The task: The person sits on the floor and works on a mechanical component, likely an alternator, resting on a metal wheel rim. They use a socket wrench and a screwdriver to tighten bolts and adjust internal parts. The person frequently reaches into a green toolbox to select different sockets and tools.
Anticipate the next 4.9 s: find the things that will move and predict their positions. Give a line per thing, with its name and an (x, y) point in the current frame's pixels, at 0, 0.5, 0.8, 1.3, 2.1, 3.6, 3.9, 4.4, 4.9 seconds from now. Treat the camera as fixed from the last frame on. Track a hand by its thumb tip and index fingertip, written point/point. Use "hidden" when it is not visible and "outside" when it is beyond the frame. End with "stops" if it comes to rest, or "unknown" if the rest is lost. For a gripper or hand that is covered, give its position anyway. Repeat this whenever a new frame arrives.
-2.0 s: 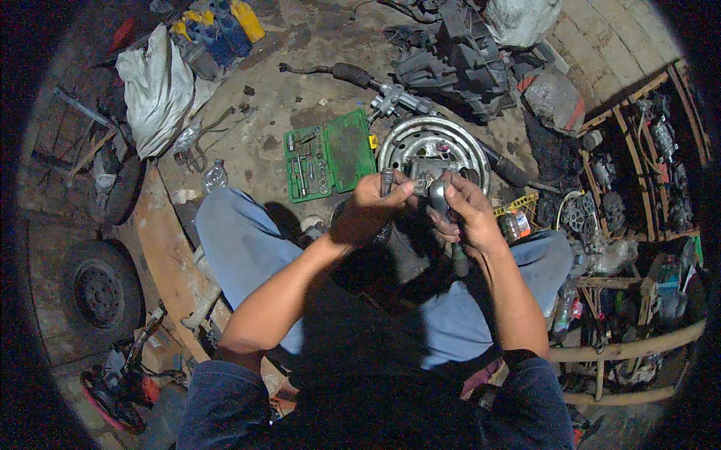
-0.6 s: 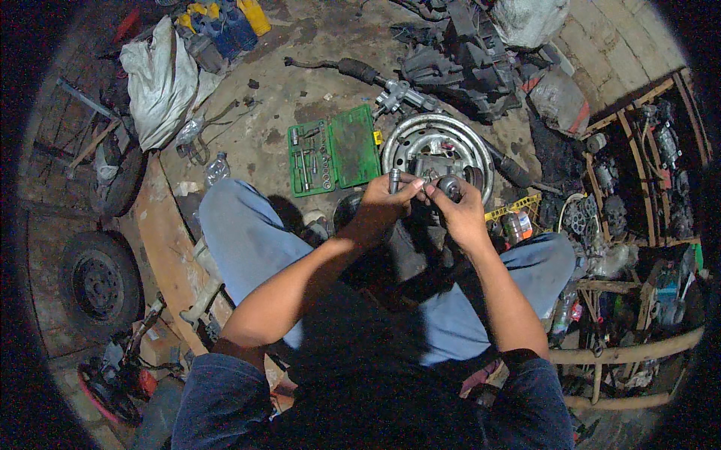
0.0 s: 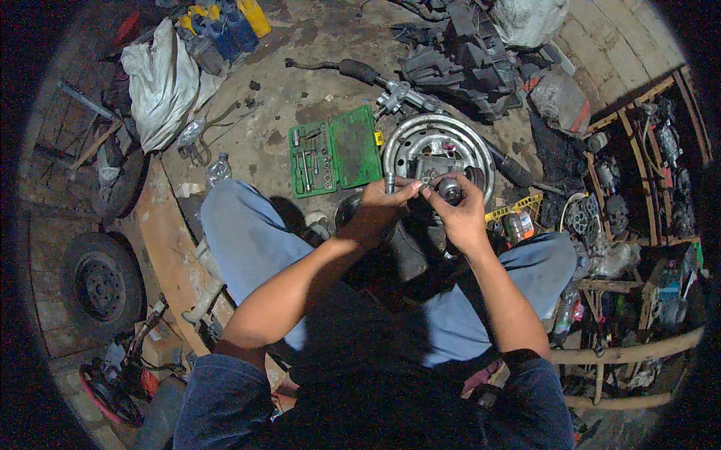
ratchet wrench with dark green grip: (451, 208) (439, 207) (384, 208) (339, 188) hidden hidden hidden hidden hidden
long chrome socket: (390, 183) (383, 179) (331, 189) (265, 192) (274, 188) stops
small metal bolt: (422, 186) (418, 187) (361, 185) (328, 181) (288, 176) stops
left hand: (416, 183)/(420, 191) (411, 184)/(407, 193) (351, 188)/(349, 188) (272, 179)/(269, 187) (282, 175)/(280, 183) stops
right hand: (427, 191)/(434, 186) (421, 193)/(427, 185) (384, 172)/(386, 177) (339, 158)/(348, 156) (309, 165)/(314, 157) (317, 161)/(325, 151) (317, 163)/(330, 153) (318, 164)/(328, 157) (311, 162)/(318, 154)

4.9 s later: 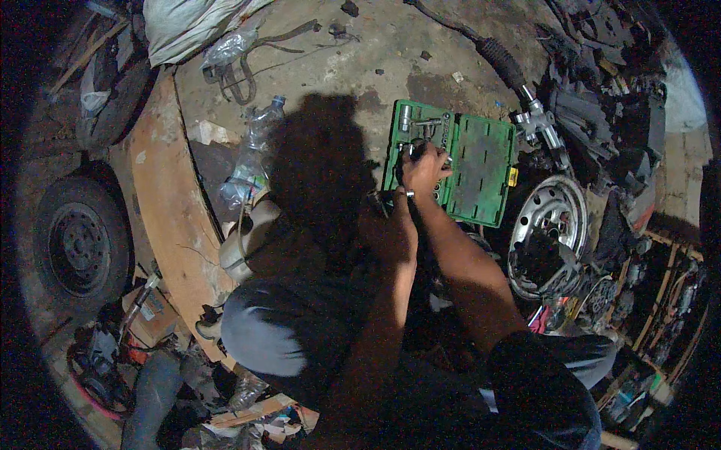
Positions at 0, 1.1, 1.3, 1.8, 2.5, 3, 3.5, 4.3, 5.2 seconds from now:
long chrome socket: (379, 201) (375, 203) (373, 204) (380, 194) (488, 203) (446, 190) (473, 207) (568, 299) (542, 319)
small metal bolt: (409, 195) (408, 193) (407, 195) (413, 181) (524, 204) (480, 186) (499, 217) (576, 308) hidden
small chrome socket: hidden hidden hidden (476, 160) (566, 256) (590, 282) (560, 257) (601, 312) (587, 296)
left hand: (399, 190)/(391, 195) (394, 191)/(389, 196) (393, 190)/(387, 193) (397, 183)/(385, 183) (521, 199)/(513, 193) (476, 178)/(470, 186) (496, 219)/(487, 207) (579, 313)/(574, 296) (565, 308)/(557, 314)
right hand: (407, 153)/(418, 145) (413, 170)/(419, 152) (411, 167)/(415, 152) (484, 161)/(477, 156) (574, 264)/(568, 241) (601, 291)/(594, 272) (572, 267)/(565, 245) (606, 313)/(618, 284) (596, 304)/(593, 288)

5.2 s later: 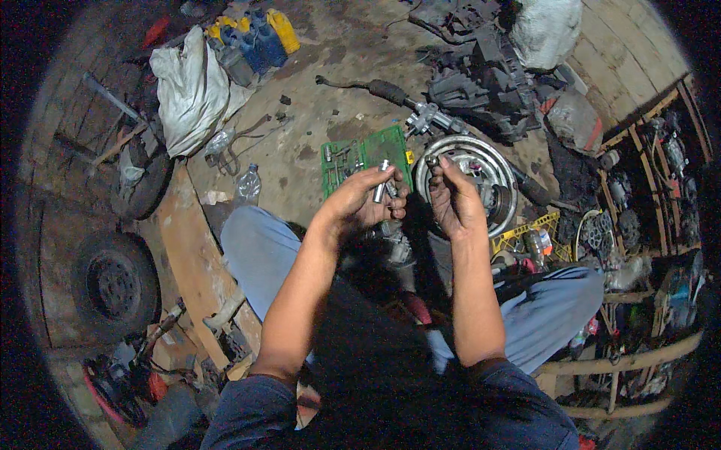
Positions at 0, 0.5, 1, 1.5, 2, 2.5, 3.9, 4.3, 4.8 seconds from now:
long chrome socket: (381, 182) (337, 168) (335, 166) (367, 168) (370, 172) (370, 172) hidden (355, 182) (355, 182)
small chrome socket: (434, 162) (439, 160) (408, 167) (394, 171) (399, 177) (396, 178) (375, 191) (379, 180) hidden
left hand: (391, 166)/(399, 179) (336, 139)/(351, 152) (324, 145)/(339, 155) (366, 151)/(367, 166) (372, 160)/(365, 170) (378, 162)/(367, 169) (341, 210)/(333, 202) (346, 199)/(343, 197) (332, 194)/(333, 188)
right hand: (446, 161)/(440, 156) (449, 155)/(441, 158) (413, 165)/(407, 162) (400, 178)/(403, 170) (400, 180)/(401, 177) (400, 174)/(397, 183) (369, 190)/(375, 196) (375, 179)/(378, 182) (353, 159)/(357, 151)

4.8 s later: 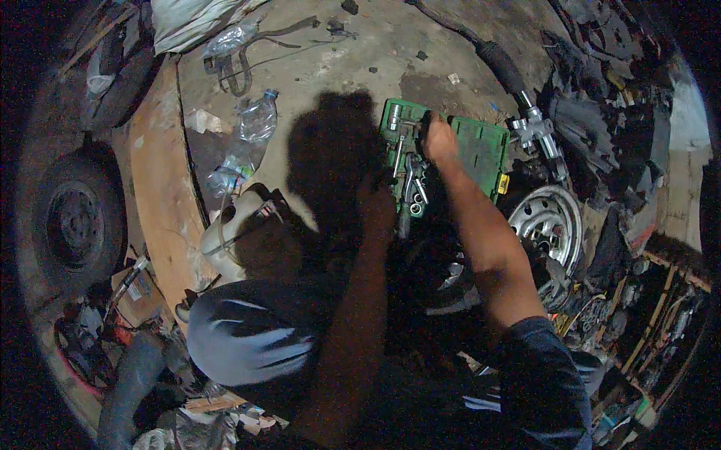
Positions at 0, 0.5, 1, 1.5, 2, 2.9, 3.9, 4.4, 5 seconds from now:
short steel extension bar: hidden (467, 160) (589, 292) (600, 313) (600, 332) (597, 336) (592, 316) (594, 318) (582, 323)
small steel socket: hidden (501, 179) (606, 345) (608, 353) (604, 353) (601, 339) (602, 339) (605, 340) (582, 335)
left hand: (382, 180)/(385, 169) (486, 159)/(489, 169) (621, 267)/(589, 285) (621, 300)/(603, 305) (615, 334)/(588, 336) (610, 338)/(596, 338) (605, 316)/(591, 315) (610, 323)/(599, 309) (591, 333)/(579, 327)
right hand: (423, 132)/(432, 123) (496, 186)/(504, 173) (610, 354)/(615, 334) (606, 362)/(605, 355) (600, 358)/(613, 350) (606, 346)/(598, 338) (608, 343)/(608, 337) (611, 346)/(611, 337) (579, 349)/(581, 329)

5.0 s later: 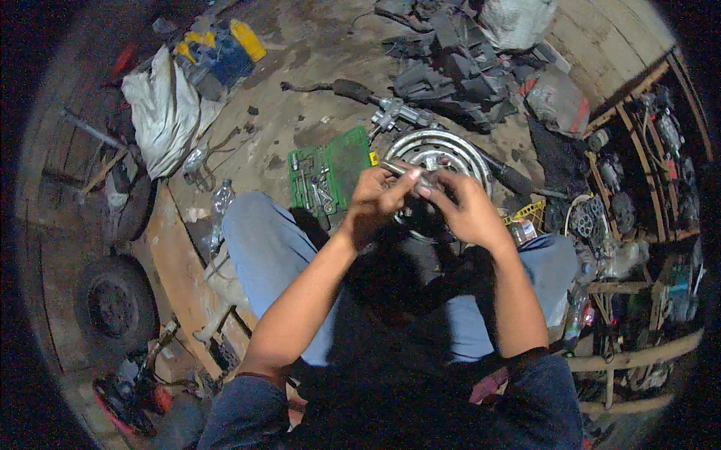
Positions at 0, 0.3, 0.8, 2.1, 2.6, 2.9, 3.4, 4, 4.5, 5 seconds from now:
short steel extension bar: (398, 170) (369, 180) hidden (293, 211) (307, 196) (312, 203) (318, 206) hidden hidden hidden
small steel socket: (422, 182) hidden hidden (329, 175) (341, 173) (339, 182) (347, 193) hidden hidden hidden
left hand: (415, 170)/(418, 180) (370, 178)/(384, 193) (291, 217)/(307, 219) (281, 213)/(292, 208) (295, 197)/(304, 198) (307, 200)/(314, 203) (317, 201)/(319, 195) (298, 208)/(294, 210) (300, 209)/(301, 211) (308, 208)/(312, 212)
right hand: (425, 192)/(427, 181) (390, 230)/(387, 217) (347, 264)/(342, 251) (327, 173)/(329, 174) (345, 171)/(347, 171) (336, 183)/(342, 181) (351, 194)/(352, 197) (335, 170)/(337, 168) (342, 197)/(342, 193) (328, 203)/(330, 200)

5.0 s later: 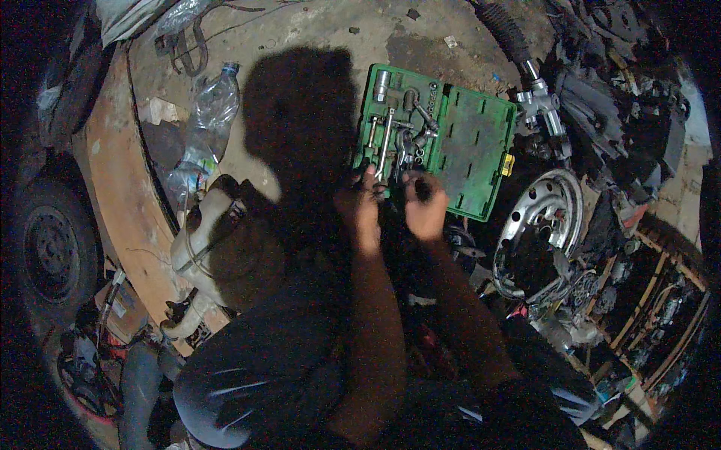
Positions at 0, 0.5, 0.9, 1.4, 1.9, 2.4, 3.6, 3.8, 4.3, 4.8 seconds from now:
green-handled screwdriver: hidden hidden hidden hidden hidden hidden (370, 160) (368, 165) (324, 118) (681, 327)
left hand: (371, 169)/(373, 177) (368, 164)/(365, 169) (372, 173)/(367, 161) (367, 179)/(362, 164) (390, 185)/(363, 161) (390, 183)/(362, 158) (389, 173)/(372, 163) (380, 171)/(368, 163) (348, 138)/(343, 129) (669, 345)/(679, 312)
right hand: (408, 180)/(410, 175) (429, 177)/(430, 178) (394, 184)/(421, 171) (395, 187)/(415, 173) (395, 186)/(420, 170) (393, 185)/(417, 172) (401, 189)/(409, 180) (402, 191)/(409, 181) (469, 195)/(451, 189) (624, 340)/(619, 316)

